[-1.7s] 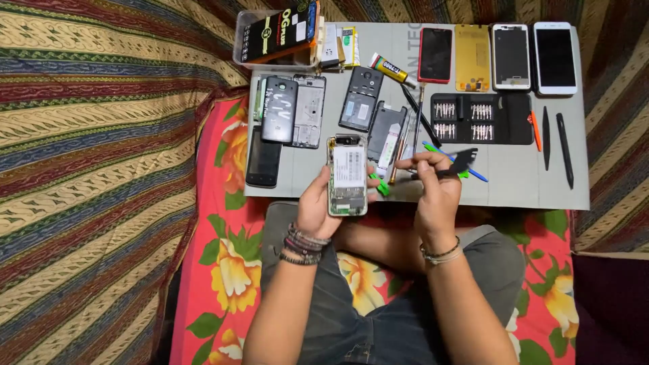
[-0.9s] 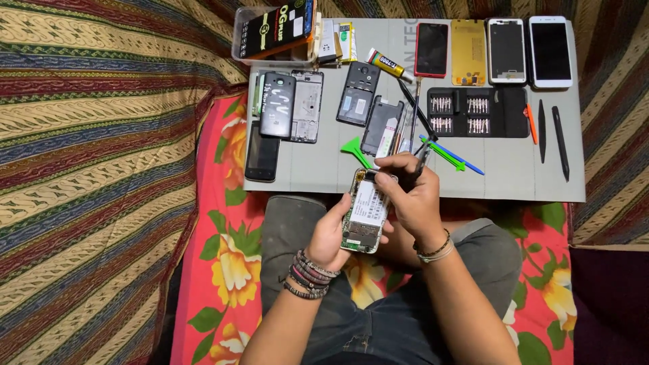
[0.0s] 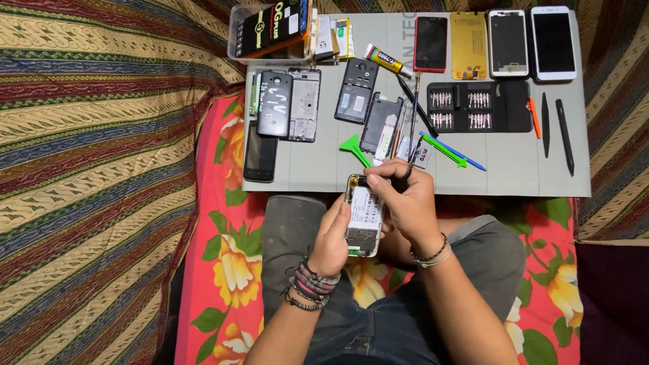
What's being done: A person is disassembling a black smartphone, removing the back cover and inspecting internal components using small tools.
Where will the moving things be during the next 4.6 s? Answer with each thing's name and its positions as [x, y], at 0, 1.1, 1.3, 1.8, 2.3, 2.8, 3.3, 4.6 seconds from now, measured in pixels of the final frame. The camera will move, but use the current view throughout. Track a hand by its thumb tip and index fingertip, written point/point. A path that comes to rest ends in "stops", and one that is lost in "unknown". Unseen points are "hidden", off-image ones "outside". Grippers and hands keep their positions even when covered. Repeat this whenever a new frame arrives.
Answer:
opened smartphone with white barcode label: [363, 216] [358, 213] [357, 212] [358, 211] [350, 205] [341, 190] [350, 196] [346, 197]
black plastic phone frame: [408, 170] [393, 164] [392, 161] [405, 156] [422, 166] [405, 194] [377, 201] [386, 191]
left hand: [342, 201]/[366, 189] [333, 195]/[361, 188] [330, 194]/[359, 187] [328, 191]/[363, 185] [318, 191]/[350, 177] [315, 182]/[335, 163] [327, 188]/[348, 169] [315, 188]/[344, 172]
right hand: [368, 180]/[367, 173] [364, 172]/[361, 168] [361, 173]/[359, 171] [383, 162]/[373, 162] [411, 165]/[396, 171] [412, 177]/[397, 208] [377, 179]/[379, 158] [412, 165]/[405, 152]

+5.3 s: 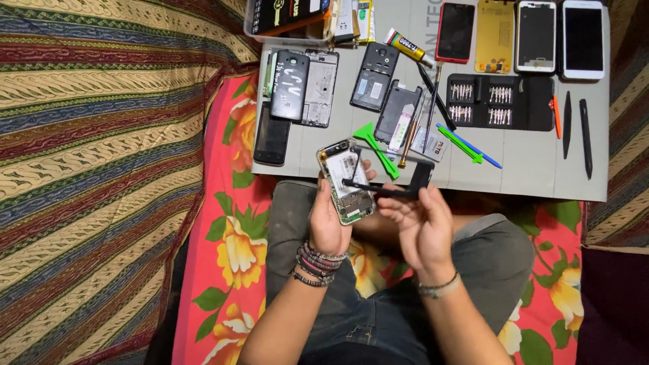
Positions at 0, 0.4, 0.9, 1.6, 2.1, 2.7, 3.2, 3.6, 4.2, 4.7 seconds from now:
opened smartphone with white barcode label: [346, 182] [342, 182] [351, 186] [360, 179] [370, 182] [372, 183] [369, 183] [370, 186] [372, 193] [368, 197]
black plastic phone frame: [388, 174] [369, 194] [372, 201] [372, 183] [370, 181] [373, 182] [369, 183] [370, 186] [372, 193] [368, 197]
left hand: [323, 180]/[338, 157] [341, 181]/[329, 155] [354, 184]/[342, 159] [334, 177]/[348, 156] [344, 182]/[355, 161] [348, 184]/[353, 160] [355, 183]/[354, 159] [354, 180]/[363, 159] [353, 184]/[363, 165] [356, 184]/[367, 176]
right hand: [429, 189]/[418, 187] [388, 223]/[384, 218] [369, 227]/[384, 197] [363, 201]/[381, 180] [355, 203]/[380, 180] [355, 206]/[377, 183] [354, 209]/[376, 183] [366, 214]/[386, 189] [385, 211]/[394, 189] [388, 215]/[389, 195]

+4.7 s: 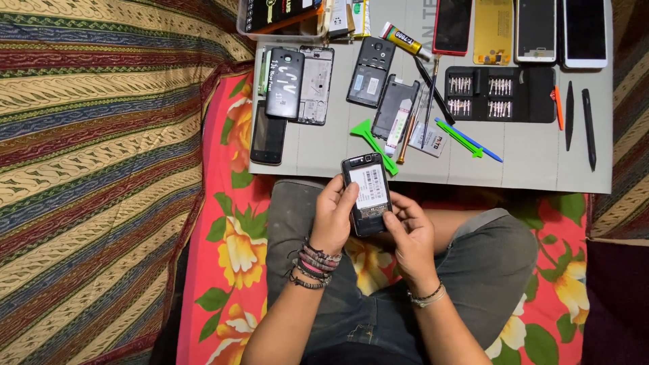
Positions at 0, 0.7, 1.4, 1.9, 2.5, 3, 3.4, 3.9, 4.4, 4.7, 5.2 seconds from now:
opened smartphone with white barcode label: [367, 195] [365, 198] [359, 203] [361, 206] [366, 215] [369, 217] [364, 217] [363, 218] [370, 219] [371, 221] [378, 212]
black plastic phone frame: [367, 195] [365, 198] [359, 203] [361, 206] [366, 215] [369, 217] [364, 217] [363, 218] [370, 219] [371, 221] [378, 212]
left hand: [354, 183]/[365, 174] [360, 174]/[357, 150] [349, 173]/[349, 162] [350, 173]/[358, 170] [360, 183]/[368, 185] [374, 195]/[375, 191] [365, 191]/[366, 187] [363, 191]/[362, 193] [366, 190]/[370, 189] [369, 195]/[372, 193] [363, 175]/[381, 168]
right hand: [387, 212]/[388, 193] [368, 229]/[367, 233] [371, 229]/[362, 218] [368, 234]/[362, 230] [368, 240]/[363, 242] [372, 246]/[363, 239] [368, 248]/[360, 234] [368, 251]/[360, 233] [388, 238]/[372, 224] [393, 241]/[377, 223] [403, 229]/[377, 218]

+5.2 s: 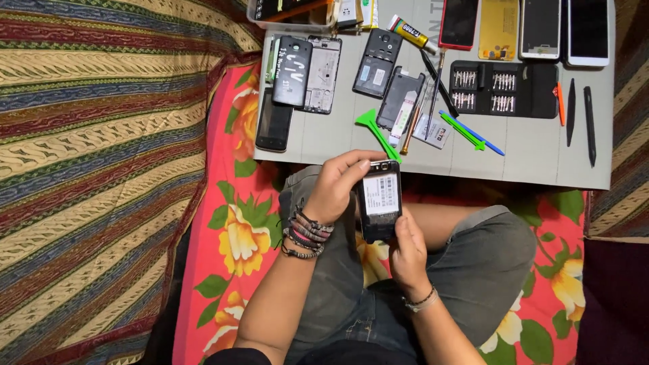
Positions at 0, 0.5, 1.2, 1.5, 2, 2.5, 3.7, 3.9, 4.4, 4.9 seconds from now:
opened smartphone with white barcode label: [380, 200] [384, 195] [378, 216] [378, 216] [382, 209] [376, 203] [378, 200] stops
black plastic phone frame: [380, 200] [384, 195] [378, 216] [378, 216] [382, 209] [376, 203] [378, 200] stops
left hand: [366, 162]/[384, 155] [370, 173]/[380, 161] [371, 185]/[379, 203] [371, 183]/[376, 208] [372, 176]/[371, 213] [371, 173]/[364, 207] [362, 174]/[380, 180] [361, 176]/[379, 181] [360, 178]/[378, 187] [370, 174]/[382, 187]
right hand: [405, 217]/[379, 206] [407, 212]/[386, 201] [405, 187]/[403, 169] [402, 184]/[398, 169] [407, 175]/[404, 163] [387, 172]/[386, 169] [386, 176]/[382, 173] [385, 177]/[381, 173] [404, 172]/[393, 178] [405, 173]/[395, 185]

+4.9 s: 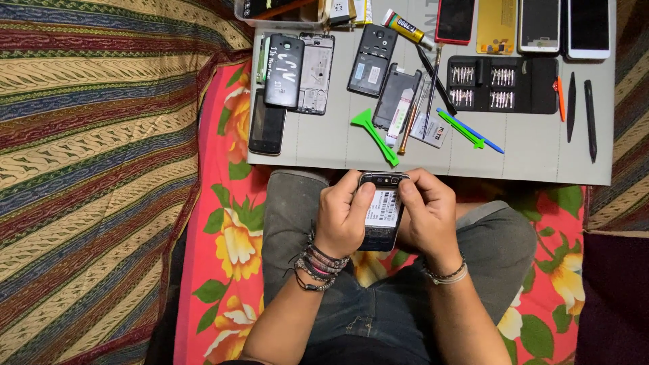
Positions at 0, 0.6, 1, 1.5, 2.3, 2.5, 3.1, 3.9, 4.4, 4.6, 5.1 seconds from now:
opened smartphone with white barcode label: [379, 211] [386, 214] [391, 189] [380, 203] [370, 191] [366, 192] [375, 196] [374, 198] [380, 201] [384, 202] [376, 211]
black plastic phone frame: [379, 211] [386, 214] [391, 189] [381, 203] [373, 192] [374, 193] [377, 197] [374, 198] [380, 201] [384, 202] [376, 211]
left hand: [366, 183]/[379, 196] [377, 188]/[374, 211] [380, 196]/[371, 222] [351, 176]/[384, 173] [349, 187]/[362, 153] [342, 186]/[359, 152] [345, 191]/[361, 157] [349, 186]/[371, 155] [352, 188]/[377, 158] [355, 187]/[383, 162] [359, 184]/[378, 172]
right hand: [403, 180]/[393, 192] [415, 176]/[409, 195] [418, 169]/[408, 180] [384, 192]/[396, 166] [362, 213]/[372, 207] [365, 215]/[376, 210] [364, 212]/[376, 192] [356, 212]/[386, 174] [363, 212]/[391, 172] [363, 208]/[396, 167] [376, 212]/[391, 178]

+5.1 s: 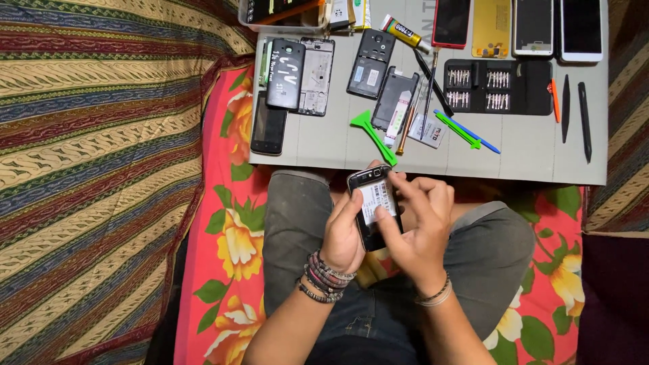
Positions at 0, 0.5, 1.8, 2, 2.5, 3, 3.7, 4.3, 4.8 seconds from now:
opened smartphone with white barcode label: [375, 208] [384, 215] [370, 190] [376, 185] [387, 175] [386, 181] [378, 200] [376, 211] [379, 218]
black plastic phone frame: [375, 208] [384, 215] [370, 190] [376, 185] [387, 175] [386, 181] [378, 200] [376, 211] [379, 218]
left hand: [358, 181]/[376, 169] [364, 187]/[387, 179] [355, 159]/[381, 158] [362, 156]/[384, 157] [379, 195]/[373, 228] [377, 200]/[376, 229] [364, 179]/[368, 195] [364, 183]/[374, 194] [366, 191]/[378, 202]
right hand: [375, 208]/[390, 176] [396, 189]/[408, 172] [391, 206]/[375, 217] [396, 202]/[380, 219] [408, 193]/[389, 221] [400, 199]/[389, 224] [401, 202]/[383, 221] [397, 195]/[391, 215] [404, 190]/[389, 202]

